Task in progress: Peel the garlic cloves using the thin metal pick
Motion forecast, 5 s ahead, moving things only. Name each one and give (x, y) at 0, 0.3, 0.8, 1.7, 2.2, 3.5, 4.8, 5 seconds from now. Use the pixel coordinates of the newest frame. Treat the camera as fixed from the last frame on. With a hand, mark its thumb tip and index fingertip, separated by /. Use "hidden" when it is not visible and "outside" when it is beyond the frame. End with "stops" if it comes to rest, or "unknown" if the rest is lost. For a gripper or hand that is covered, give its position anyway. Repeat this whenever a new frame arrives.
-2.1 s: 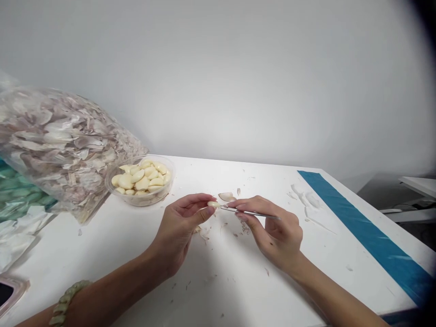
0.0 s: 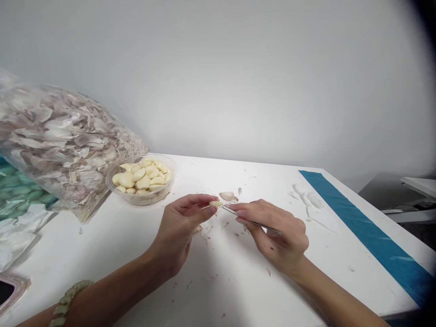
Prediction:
thin metal pick (tweezers): (249, 221) (250, 221) (249, 224) (250, 223) (251, 229) (252, 231) (254, 226) (256, 226)
right hand: (242, 218)/(238, 214) (242, 217)/(237, 215) (246, 219)/(237, 220) (244, 219)/(240, 216) (247, 222)/(237, 220) (250, 224)/(238, 228) (253, 221)/(241, 221) (254, 220)/(244, 220)

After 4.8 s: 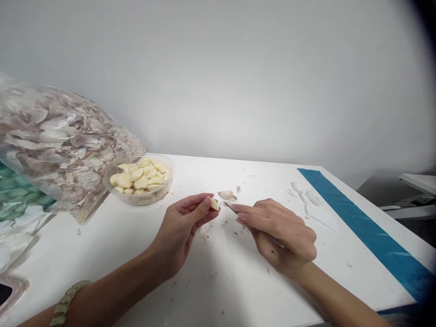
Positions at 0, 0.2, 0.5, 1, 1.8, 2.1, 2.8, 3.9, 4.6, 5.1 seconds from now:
thin metal pick (tweezers): (252, 224) (254, 224) (252, 219) (252, 229) (252, 231) (253, 229) (252, 192) (238, 201) (235, 204) (234, 202)
left hand: (213, 198)/(215, 199) (213, 197)/(217, 200) (213, 198)/(216, 197) (214, 199)/(217, 199) (219, 201)/(221, 201) (218, 204)/(221, 204) (217, 202)/(217, 201) (209, 199)/(210, 194) (210, 198)/(209, 195) (188, 175)/(187, 163)
right hand: (251, 220)/(239, 219) (251, 219)/(241, 218) (243, 216)/(238, 214) (240, 224)/(236, 223) (246, 223)/(238, 228) (246, 223)/(240, 227) (244, 193)/(244, 196) (232, 204)/(230, 208) (230, 207)/(231, 214) (230, 207)/(229, 213)

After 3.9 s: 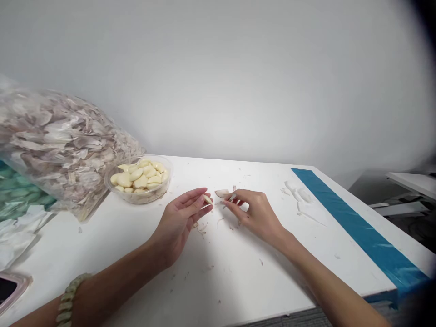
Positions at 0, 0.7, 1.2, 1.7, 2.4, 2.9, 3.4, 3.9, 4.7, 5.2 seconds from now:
thin metal pick (tweezers): (234, 198) (230, 201) (230, 200) (230, 197) (226, 201) (230, 198) (230, 198) (241, 185) (229, 194) (234, 197)
left hand: (206, 197)/(207, 192) (207, 195)/(206, 192) (187, 174)/(185, 162) (149, 157)/(155, 148) (215, 218)/(215, 205) (207, 211)/(212, 211) (210, 213)/(212, 219) (205, 207)/(202, 211) (202, 210)/(210, 216) (204, 209)/(212, 214)
right hand: (228, 201)/(226, 205) (226, 204)/(228, 211) (226, 204)/(226, 210) (225, 198)/(226, 207) (224, 195)/(226, 205) (227, 195)/(227, 200) (227, 193)/(228, 201) (243, 178)/(238, 188) (228, 199)/(217, 200) (228, 199)/(222, 197)

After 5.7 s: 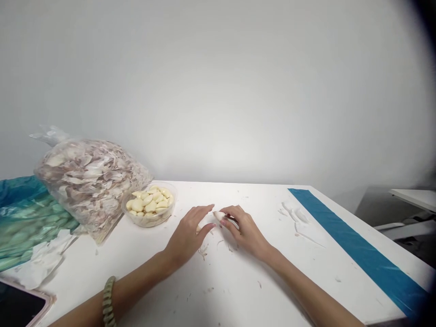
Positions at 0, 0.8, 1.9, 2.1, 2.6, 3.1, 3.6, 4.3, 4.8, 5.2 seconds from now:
thin metal pick (tweezers): (230, 217) (230, 223) (232, 215) (233, 216) (231, 218) (235, 225) (235, 227) (233, 223) stops
garlic clove with thin skin: hidden hidden (193, 240) (194, 237) (204, 228) (210, 221) (214, 227) (216, 225) stops
left hand: (212, 223)/(215, 208) (216, 223)/(216, 218) (196, 231)/(198, 242) (196, 229)/(198, 241) (207, 223)/(209, 217) (209, 220)/(210, 221) (213, 226)/(215, 226) (216, 228)/(215, 228) (213, 224)/(214, 231) (212, 224)/(212, 236)
right hand: (222, 219)/(217, 217) (216, 228)/(216, 222) (228, 217)/(224, 215) (228, 218)/(225, 216) (224, 222)/(223, 219) (216, 231)/(212, 220) (218, 231)/(213, 227) (220, 223)/(219, 224) (218, 226)/(215, 220) (219, 226)/(214, 219)

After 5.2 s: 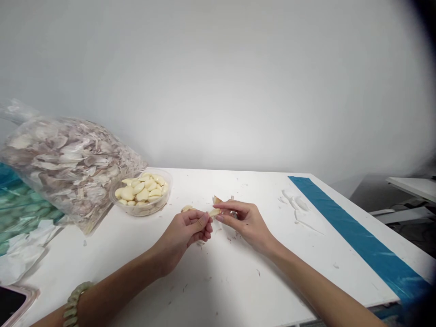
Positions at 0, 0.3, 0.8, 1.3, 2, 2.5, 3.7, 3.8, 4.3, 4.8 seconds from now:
left hand: (210, 214)/(210, 226) (213, 214)/(211, 229) (211, 215)/(211, 232) (213, 215)/(214, 232) (215, 215)/(218, 223) (215, 215)/(214, 225) (216, 220)/(216, 229) (216, 217)/(216, 229) (215, 217)/(220, 228) (215, 217)/(218, 226)
right hand: (218, 216)/(212, 208) (217, 215)/(214, 212) (217, 216)/(214, 215) (215, 221)/(212, 216) (216, 219)/(214, 218) (216, 220)/(206, 215) (215, 224)/(215, 220) (216, 222)/(214, 218) (217, 218)/(215, 224) (217, 215)/(215, 219)

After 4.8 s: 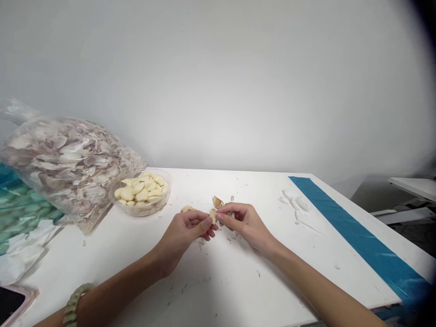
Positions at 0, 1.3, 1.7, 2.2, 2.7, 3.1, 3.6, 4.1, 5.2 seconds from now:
thin metal pick (tweezers): (232, 214) (232, 214) (232, 214) (231, 214) (240, 207) (236, 216) (233, 222) (234, 222) (237, 216)
left hand: (215, 217)/(218, 226) (216, 222)/(217, 216) (214, 218)/(213, 220) (213, 217)/(215, 216) (208, 210)/(215, 207) (207, 210)/(216, 209) (207, 208)/(213, 210) (208, 210)/(214, 210) (211, 213)/(218, 213)
right hand: (216, 215)/(214, 220) (218, 216)/(210, 213) (217, 216)/(213, 214) (216, 217)/(209, 213) (243, 204)/(225, 201) (234, 216)/(226, 217) (232, 223)/(222, 220) (235, 221)/(225, 224) (241, 216)/(232, 218)

